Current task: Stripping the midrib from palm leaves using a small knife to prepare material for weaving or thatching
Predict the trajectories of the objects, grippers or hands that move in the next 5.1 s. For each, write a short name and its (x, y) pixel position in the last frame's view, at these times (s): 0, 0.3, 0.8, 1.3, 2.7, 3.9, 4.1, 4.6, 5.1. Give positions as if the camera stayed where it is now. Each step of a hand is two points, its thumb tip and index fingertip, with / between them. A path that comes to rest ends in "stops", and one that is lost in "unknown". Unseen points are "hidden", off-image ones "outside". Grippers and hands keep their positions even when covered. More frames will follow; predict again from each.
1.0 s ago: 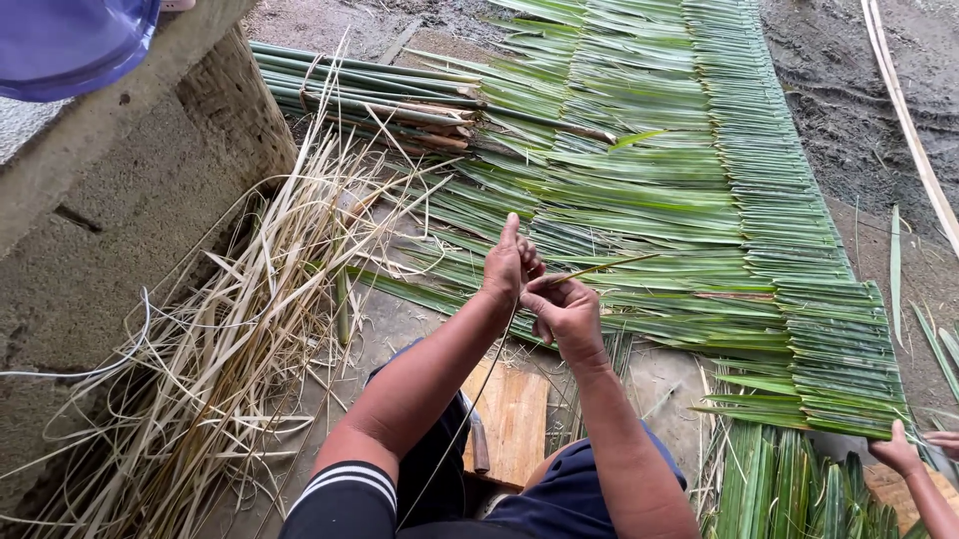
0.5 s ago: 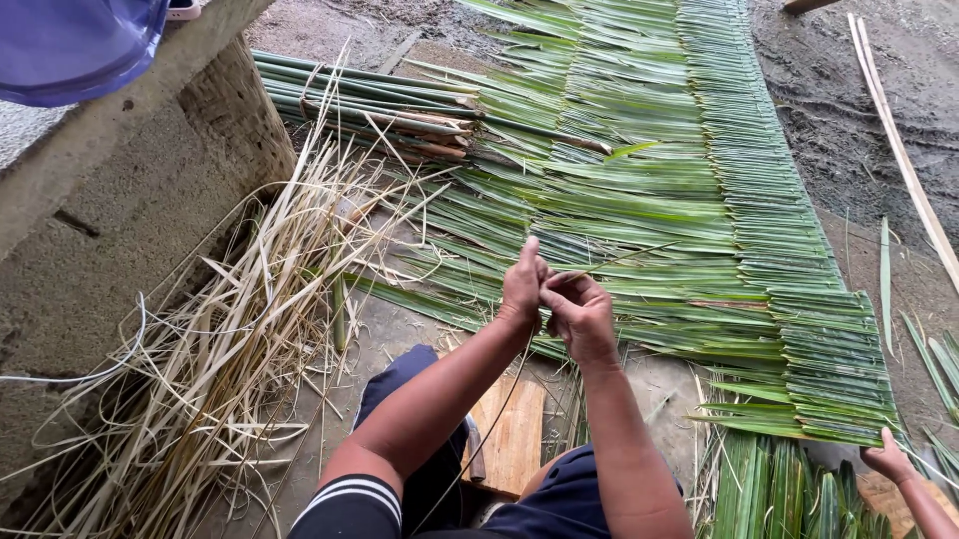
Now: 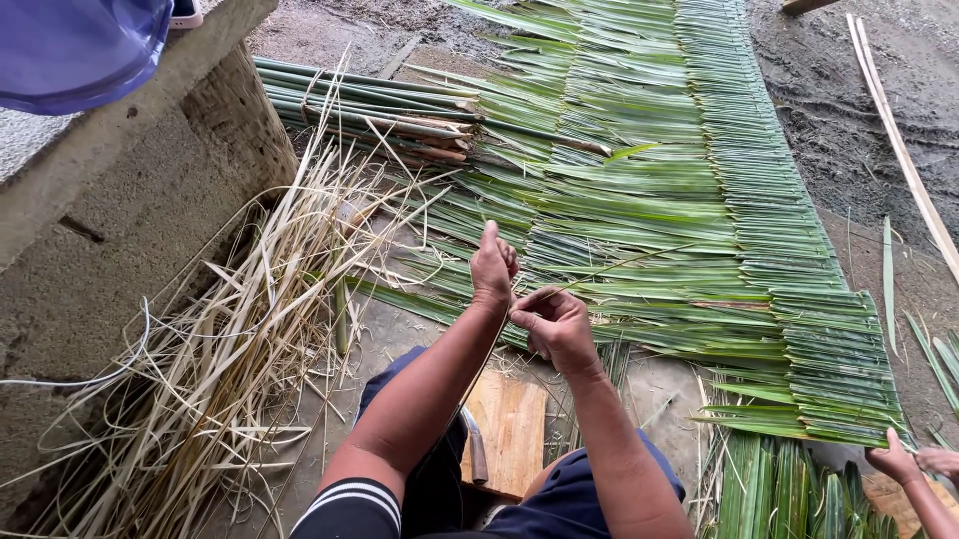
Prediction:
thin palm strip: (511, 305) (548, 294) (518, 304) (551, 296) (514, 310) (543, 293) (543, 293) (509, 315) (540, 299)
left hand: (495, 220)/(506, 253) (573, 257)/(566, 278) (506, 226)/(517, 259) (547, 232)/(543, 261) (501, 223)/(510, 252) (551, 236)/(552, 262) (547, 239)/(549, 267) (503, 223)/(510, 253) (553, 246)/(549, 277)
right hand: (512, 315)/(521, 306) (550, 292)/(559, 286) (520, 308)/(530, 299) (552, 290)/(562, 285) (513, 315)/(525, 306) (542, 300)/(553, 292) (547, 295)/(557, 288) (513, 317)/(524, 308) (543, 301)/(554, 294)

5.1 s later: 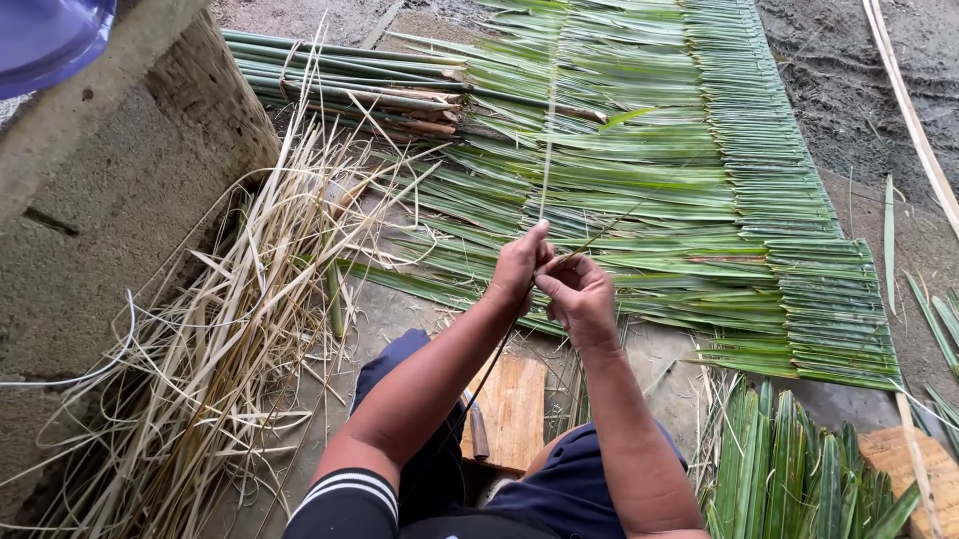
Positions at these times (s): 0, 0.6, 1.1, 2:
thin palm strip: (535, 274) (506, 291) (524, 280) (516, 282)
left hand: (547, 218)/(544, 250) (520, 198)/(524, 228) (519, 206)/(524, 239) (505, 202)/(514, 231)
right hand: (538, 276)/(550, 268) (505, 296)/(517, 284) (521, 284)/(536, 274) (518, 287)/(529, 279)

